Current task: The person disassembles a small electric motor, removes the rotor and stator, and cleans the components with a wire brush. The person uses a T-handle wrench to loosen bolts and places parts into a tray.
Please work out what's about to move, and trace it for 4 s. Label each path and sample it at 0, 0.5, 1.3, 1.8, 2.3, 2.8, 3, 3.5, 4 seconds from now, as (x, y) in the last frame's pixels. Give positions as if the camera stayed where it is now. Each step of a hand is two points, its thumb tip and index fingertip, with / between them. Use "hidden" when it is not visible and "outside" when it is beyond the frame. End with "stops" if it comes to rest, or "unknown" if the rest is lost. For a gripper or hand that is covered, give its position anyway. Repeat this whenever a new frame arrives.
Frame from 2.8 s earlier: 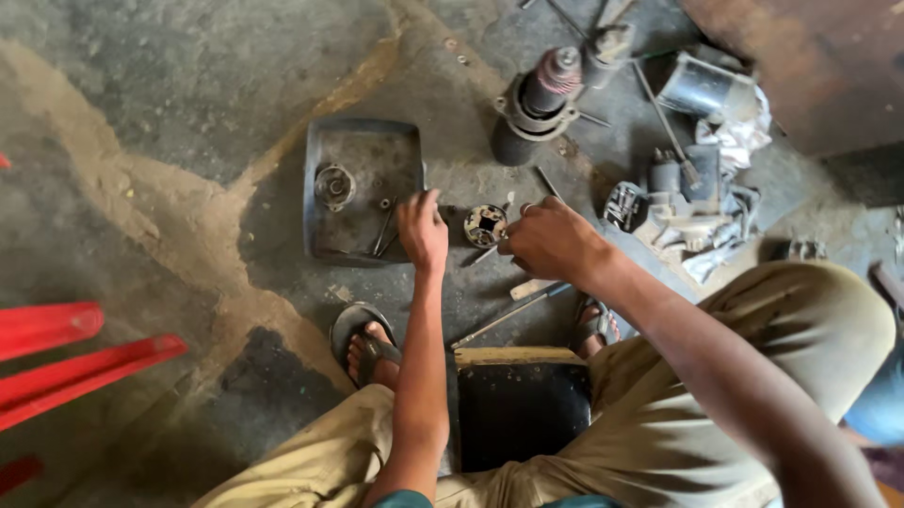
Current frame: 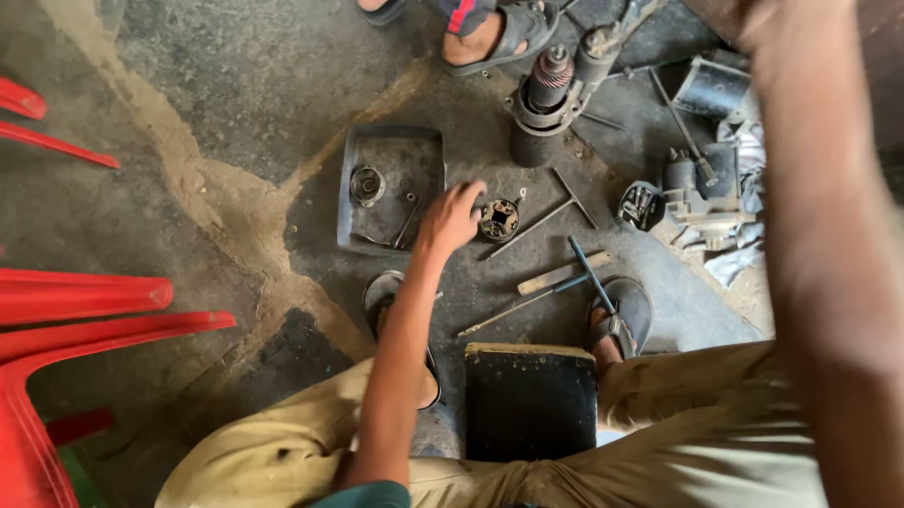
left hand: (480, 211)/(486, 186) (483, 231)/(506, 208) (487, 228)/(501, 220) (488, 226)/(502, 223) (491, 233)/(503, 232) (498, 228)/(512, 225) (495, 231)/(509, 220) stops
right hand: outside (527, 209)/(530, 193) (499, 224)/(497, 214) (496, 222)/(497, 218) (498, 247)/(500, 221) (500, 244)/(504, 230) (499, 239)/(506, 222) (497, 241)/(507, 222) (507, 227)/(515, 209)

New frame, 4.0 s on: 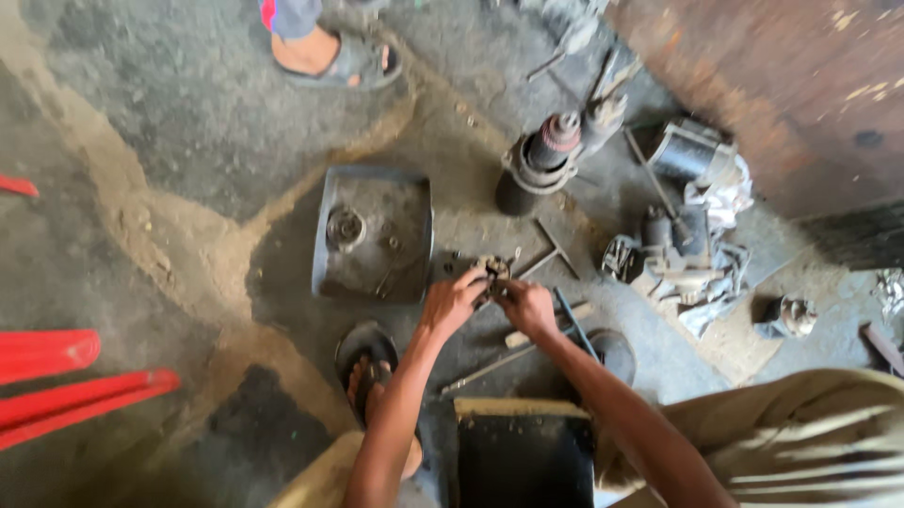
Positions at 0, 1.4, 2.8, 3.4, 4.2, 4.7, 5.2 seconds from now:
round brush holder plate: (492, 274) (485, 279) (477, 276) (475, 284) stops
left hand: (485, 292)/(493, 278) (489, 302)/(496, 281) (480, 295)/(488, 280) (480, 296)/(483, 284) (475, 308)/(469, 275) (480, 309)/(477, 275) (471, 298)/(476, 281)
right hand: (492, 284)/(499, 266) (488, 281)/(491, 257) (481, 282)/(469, 270) (485, 290)/(470, 278) (483, 289)/(470, 270) (497, 269)/(495, 254) (482, 297)/(479, 276)

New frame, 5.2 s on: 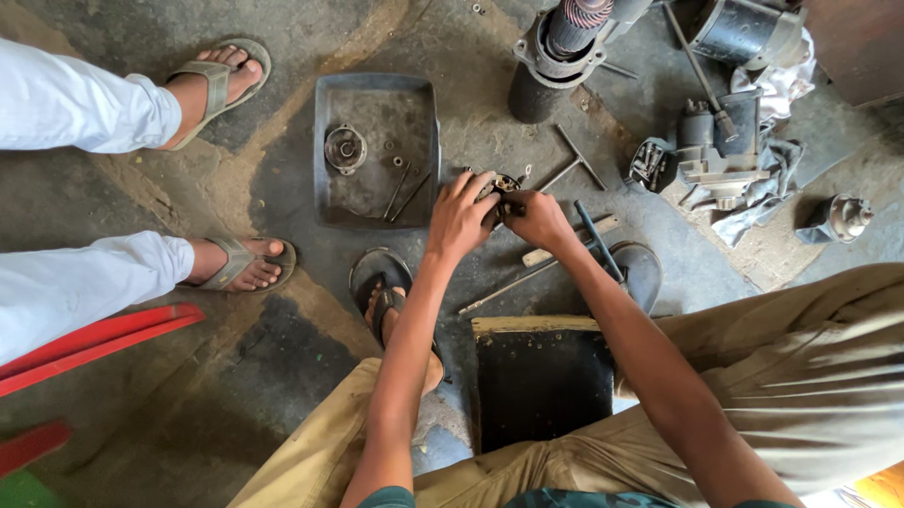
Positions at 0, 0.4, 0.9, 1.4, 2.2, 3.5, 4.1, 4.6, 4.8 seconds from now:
round brush holder plate: (501, 193) (501, 193) (498, 188) (504, 184) (502, 177) stops
left hand: (492, 211)/(497, 191) (495, 204)/(497, 195) (500, 190)/(502, 186) (499, 192)/(500, 185) (493, 168)/(489, 164) (501, 180)/(499, 176) (501, 177)/(503, 173) (498, 178)/(496, 173) (500, 164)/(498, 154)
right hand: (504, 208)/(500, 186) (494, 213)/(499, 192) (494, 204)/(498, 191) (494, 201)/(498, 183) (495, 197)/(499, 180) (499, 193)/(503, 177) stops

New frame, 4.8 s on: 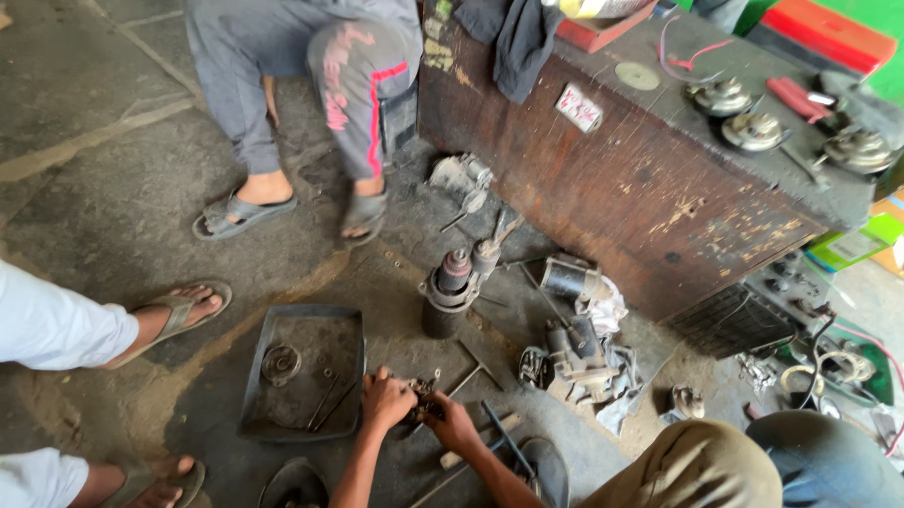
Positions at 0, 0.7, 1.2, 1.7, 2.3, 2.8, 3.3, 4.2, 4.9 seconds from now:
round brush holder plate: (420, 397) (420, 395) (422, 386) (418, 388) (429, 405) (420, 398) (421, 399) (402, 389) (320, 350)
left hand: (415, 389)/(414, 381) (417, 388)/(417, 384) (425, 393)/(422, 379) (419, 395)/(422, 385) (419, 406)/(422, 392) (424, 417)/(423, 396) (428, 419)/(426, 398) (425, 399)/(386, 366) (345, 351)/(302, 336)
right hand: (415, 412)/(418, 392) (457, 306)/(478, 261) (428, 378)/(427, 367) (420, 399)/(423, 387) (413, 409)/(412, 390) (441, 290)/(481, 259) (448, 269)/(471, 261) (504, 341)/(503, 329) (481, 370)/(485, 356)

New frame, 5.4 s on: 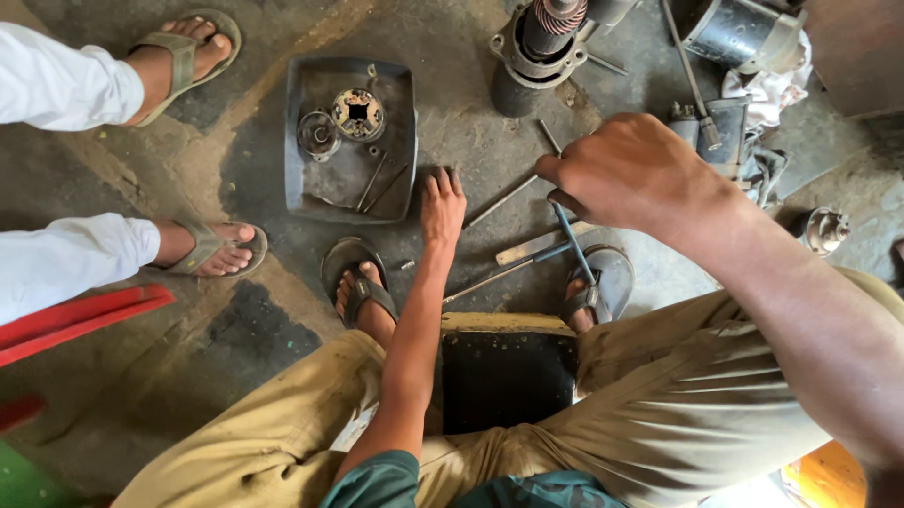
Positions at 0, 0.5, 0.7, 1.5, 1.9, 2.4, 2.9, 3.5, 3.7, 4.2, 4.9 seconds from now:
copper-wound rotor: (555, 20) (555, 20) (555, 20) hidden hidden (553, 7) (555, 1) outside outside outside (424, 86)
starter motor housing with solenoid: (537, 65) (537, 65) (537, 65) (537, 65) (537, 65) (537, 65) (537, 65) (574, 40) (579, 56) (564, 53) (557, 45)
left hand: (453, 180)/(450, 159) (356, 130)/(302, 104) (417, 79)/(371, 37) (556, 53)/(558, 1) (554, 57)/(565, 18) (540, 42)/outside (560, 36)/outside outside (581, 11)/outside (571, 24)/outside (406, 146)/(398, 108)
right hand: (573, 176)/(568, 168) (579, 203)/(577, 175) (625, 277)/(549, 225) (528, 245)/(512, 238) (497, 224)/(487, 216) (468, 210)/(461, 204) (584, 120)/(584, 99) (587, 32)/outside (585, 40)/outside (585, 70)/(612, 3) (583, 58)/(619, 6)

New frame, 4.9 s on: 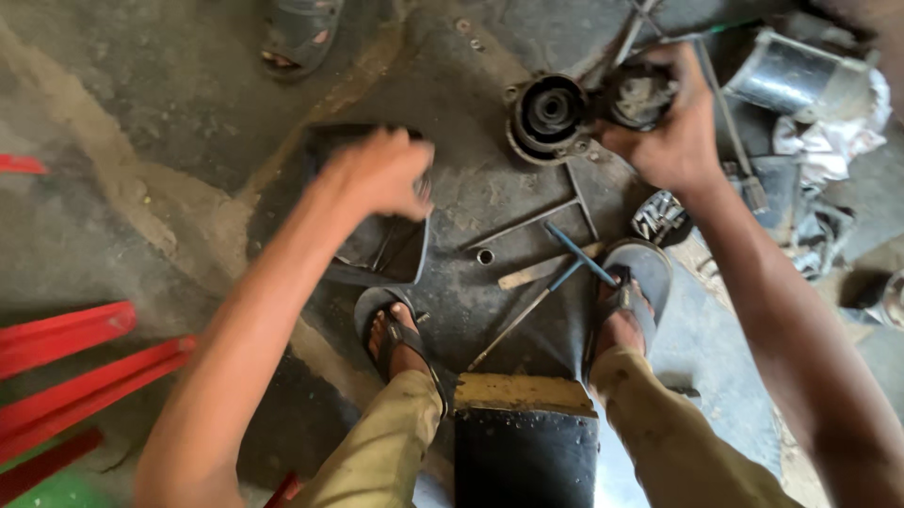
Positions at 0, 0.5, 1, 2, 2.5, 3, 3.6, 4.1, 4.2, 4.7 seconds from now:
copper-wound rotor: (421, 186) (407, 210) (407, 210) (407, 210) (407, 210) (407, 210) hidden hidden hidden hidden
starter motor housing with solenoid: (572, 116) (577, 120) (576, 117) (525, 135) (506, 153) (535, 137) (539, 137) (547, 134) stops
blue T-handle wrench: (538, 301) (538, 301) (536, 299) (555, 286) (575, 274) (573, 281) (747, 283) (765, 168) stops
left hand: (419, 213)/(411, 173) (434, 253)/(435, 255) (519, 322)/(518, 320) (532, 306)/(525, 296) (525, 187)/(523, 101) (503, 182)/(528, 107) (530, 193)/(549, 98) (548, 203)/(539, 105) (551, 202)/(539, 104) (557, 197)/(539, 108)
right hand: (603, 125)/(642, 73) (607, 132)/(646, 86) (601, 150)/(633, 81) (514, 163)/(479, 109) (511, 189)/(502, 125) (582, 238)/(613, 200) (782, 208)/(785, 207) (900, 136)/(897, 144) (900, 131)/(897, 140) outside/(898, 134)

